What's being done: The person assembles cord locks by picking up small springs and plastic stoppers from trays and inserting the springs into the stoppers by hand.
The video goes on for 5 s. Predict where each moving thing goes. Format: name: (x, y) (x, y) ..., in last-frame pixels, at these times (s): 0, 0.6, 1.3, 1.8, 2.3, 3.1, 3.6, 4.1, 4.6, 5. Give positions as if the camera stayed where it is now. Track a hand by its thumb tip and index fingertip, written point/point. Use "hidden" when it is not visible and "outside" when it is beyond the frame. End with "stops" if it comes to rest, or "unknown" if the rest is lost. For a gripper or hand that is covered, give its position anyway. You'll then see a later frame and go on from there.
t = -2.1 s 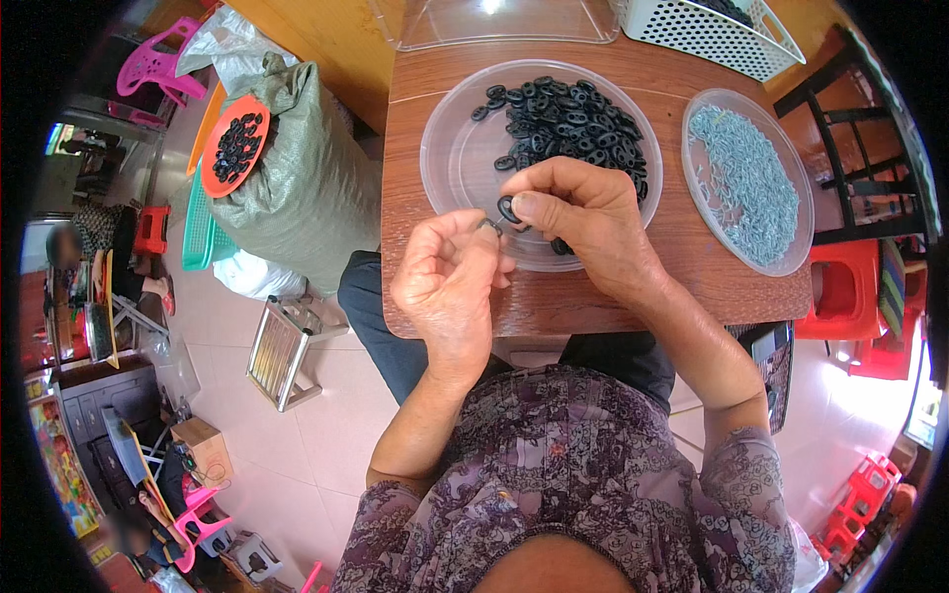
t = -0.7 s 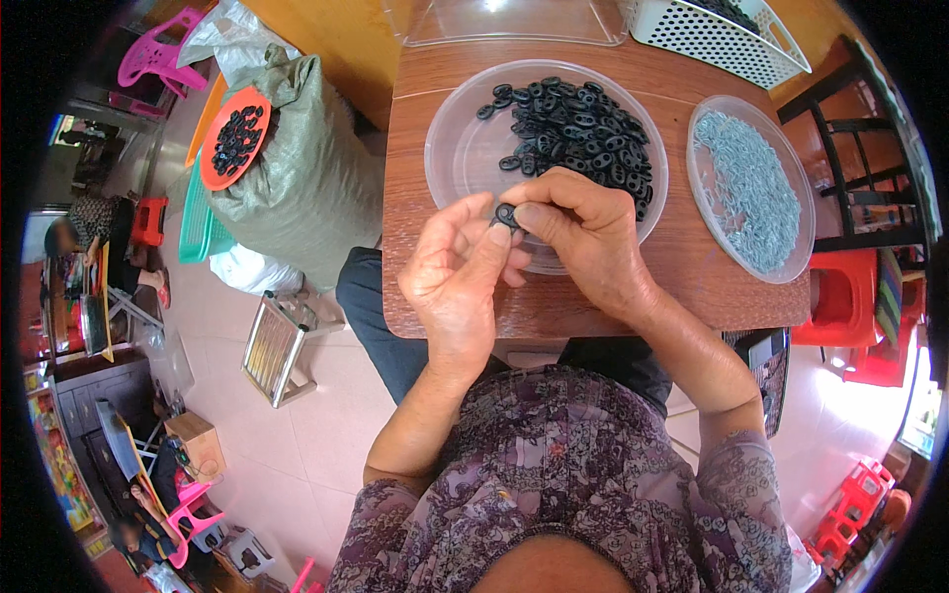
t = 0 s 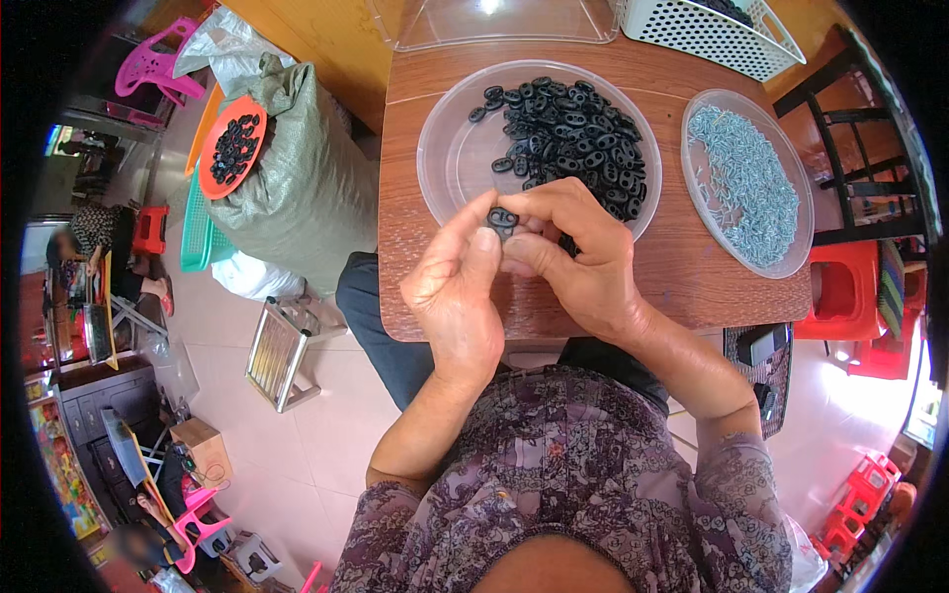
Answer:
black oval cord lock shell: (501, 218) (501, 223) (499, 228) (501, 230) (525, 234) hidden hidden hidden hidden hidden
left hand: (492, 229)/(486, 198) (493, 241)/(479, 205) (494, 245)/(480, 214) (496, 249)/(476, 208) (515, 246)/(504, 219) (496, 154)/(498, 135) (486, 166)/(489, 151) (489, 171)/(484, 174) (503, 201)/(498, 203) (466, 188)/(464, 187)
right hand: (522, 244)/(515, 205) (519, 247)/(511, 207) (515, 247)/(510, 213) (512, 242)/(514, 213) (533, 244)/(536, 219) (713, 3)/(716, 9) outside (708, 171)/(704, 162) (705, 170)/(708, 169) (555, 172)/(563, 168)

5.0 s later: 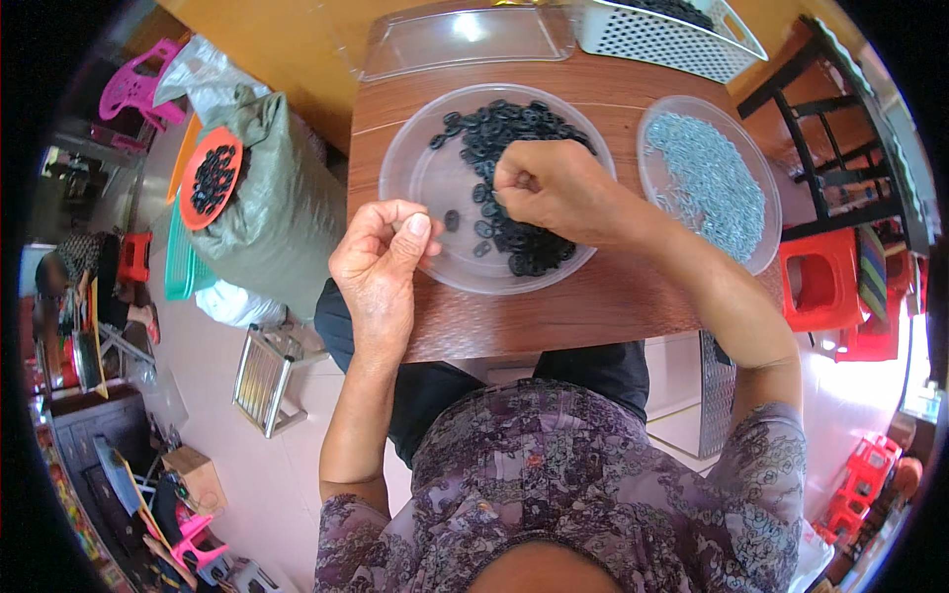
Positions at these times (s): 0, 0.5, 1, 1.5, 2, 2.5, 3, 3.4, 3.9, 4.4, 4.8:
small metal spring: hidden hidden hidden (428, 206) (438, 207) (432, 203) (427, 198) (434, 205) (443, 214) (453, 205) (472, 208)
left hand: (424, 216)/(423, 215) (395, 221)/(398, 221) (386, 224)/(388, 214) (428, 218)/(422, 196) (434, 215)/(429, 207) (427, 201)/(431, 215) (418, 197)/(422, 214) (415, 193)/(422, 210) (433, 214)/(443, 228) (419, 199)/(439, 194) (446, 215)/(449, 195)
right hand: (512, 194)/(519, 189) (481, 173)/(477, 168) (432, 183)/(439, 180) (448, 192)/(456, 201) (444, 195)/(444, 199) (446, 196)/(441, 182) (437, 191)/(434, 172) (443, 195)/(441, 172) (459, 210)/(456, 203) (467, 207)/(470, 209) (487, 194)/(486, 201)

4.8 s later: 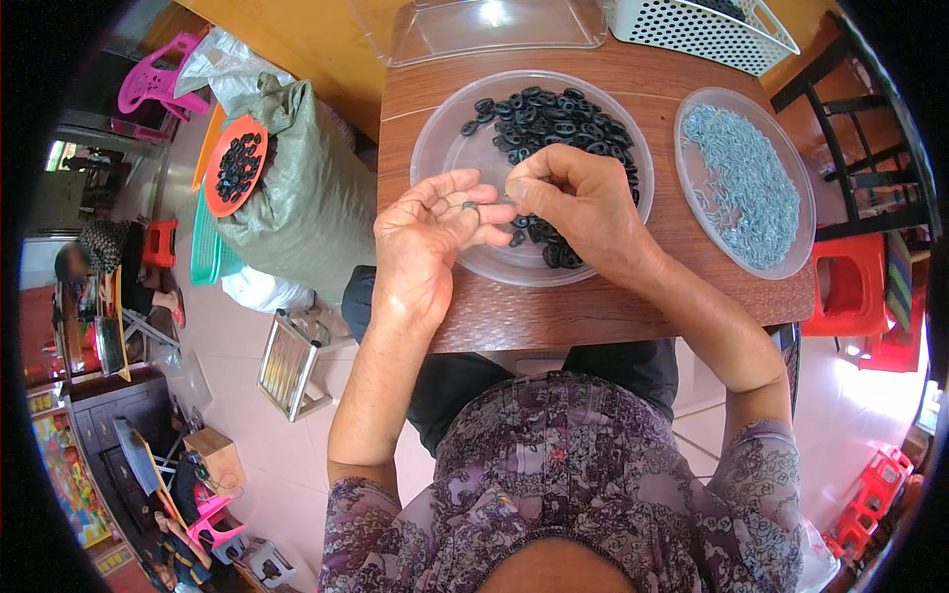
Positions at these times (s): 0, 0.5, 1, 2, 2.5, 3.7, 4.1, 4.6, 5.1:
black cord lock plunger: (470, 206) (473, 202) (474, 210) (479, 214) (480, 217) (430, 211) (425, 223) (432, 221) (451, 212)
small metal spring: (506, 197) (494, 199) (486, 206) (485, 205) (484, 205) (439, 206) (435, 218) (442, 217) (461, 207)
left hand: (479, 204)/(482, 183) (473, 198)/(481, 191) (472, 210)/(478, 203) (472, 213)/(480, 208) (472, 215)/(483, 209) (421, 206)/(428, 199) (415, 221)/(423, 211) (425, 221)/(432, 210) (444, 212)/(446, 202)
right hand: (521, 183)/(521, 191) (516, 200)/(515, 211) (502, 207)/(498, 209) (504, 205)/(505, 218) (499, 206)/(504, 217) (525, 203)/(518, 194) (495, 206)/(499, 199) (499, 213)/(500, 203) (501, 220)/(497, 201)

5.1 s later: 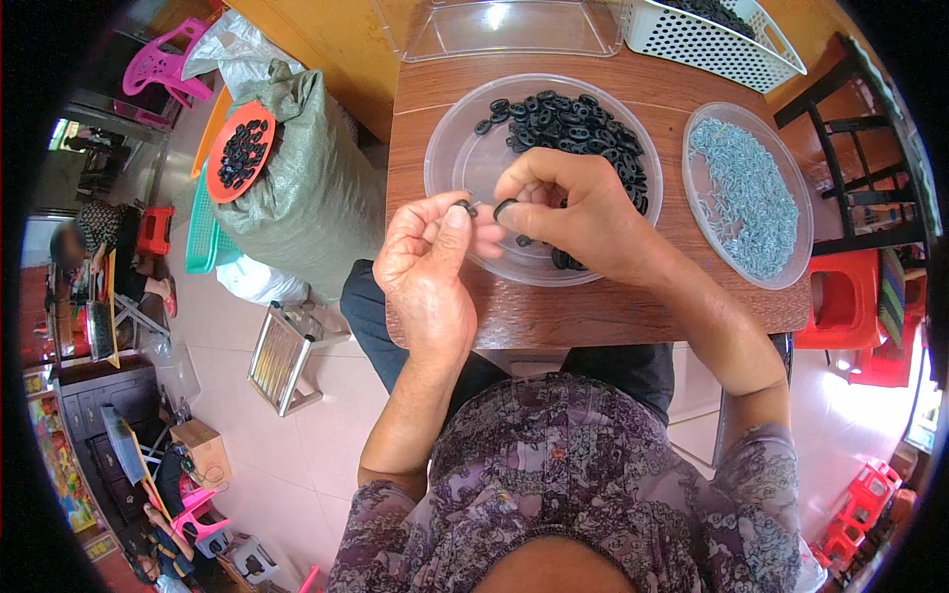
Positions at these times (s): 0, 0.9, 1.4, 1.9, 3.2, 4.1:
black cord lock plunger: (466, 208) (488, 225) (501, 231) (508, 242) (498, 236) (491, 247)
small metal spring: (476, 203) (497, 220) hidden hidden hidden hidden
black oval cord lock shell: (504, 211) (519, 209) (510, 210) (507, 213) (496, 222) (493, 233)
left hand: (459, 207)/(461, 197) (476, 220)/(480, 205) (487, 228)/(484, 214) (493, 235)/(470, 202) (488, 234)/(479, 202) (483, 246)/(476, 219)
right hand: (515, 218)/(511, 199) (527, 212)/(513, 202) (520, 204)/(506, 195) (515, 201)/(503, 202) (511, 241)/(501, 216) (510, 253)/(498, 222)

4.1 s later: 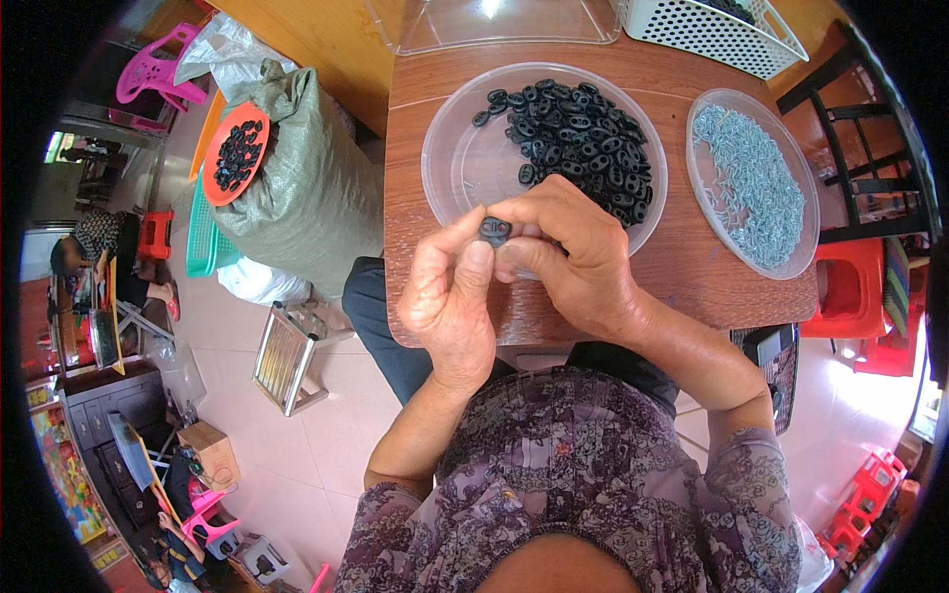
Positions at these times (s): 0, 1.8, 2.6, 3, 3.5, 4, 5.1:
black cord lock plunger: (527, 232) (527, 232) (515, 219) (508, 211) (505, 216) (506, 235) (441, 263)
left hand: (484, 242)/(476, 213) (496, 191)/(499, 169) (515, 225)/(517, 211) (502, 193)/(499, 201) (499, 200)/(495, 201) (497, 230)/(501, 221) (440, 258)/(452, 257)
right hand: (512, 248)/(499, 216) outside (677, 81)/(667, 73) (583, 179)/(573, 165) (516, 221)/(512, 211) (530, 236)/(529, 227) (478, 190)/(477, 184)

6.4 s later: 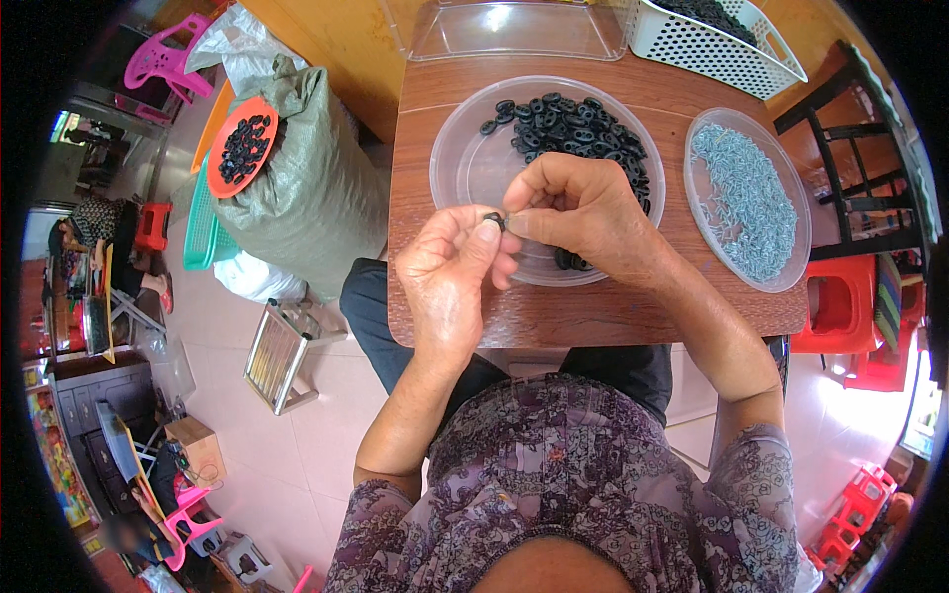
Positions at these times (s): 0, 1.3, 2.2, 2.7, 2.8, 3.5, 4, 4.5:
black cord lock plunger: (494, 219) (470, 195) (466, 214) (469, 199) (469, 199) (469, 212) (465, 247) (473, 271)
small metal spring: (504, 216) (483, 194) (478, 213) (481, 198) (482, 197) (483, 208) (479, 245) (486, 267)
black oval cord lock shell: hidden hidden hidden (509, 206) (512, 208) (522, 232) (504, 281) (525, 293)
left hand: (488, 219)/(499, 214) (467, 193)/(475, 191) (461, 216)/(469, 211) (465, 202)/(474, 197) (465, 200)/(470, 197) (465, 212)/(474, 209) (457, 250)/(468, 241) (464, 273)/(474, 267)
right hand: (520, 220)/(517, 207) (507, 189)/(506, 173) (530, 231)/(531, 224) (514, 192)/(517, 188) (517, 198)/(516, 191) (535, 237)/(528, 214) (525, 285)/(520, 278) (530, 298)/(527, 284)

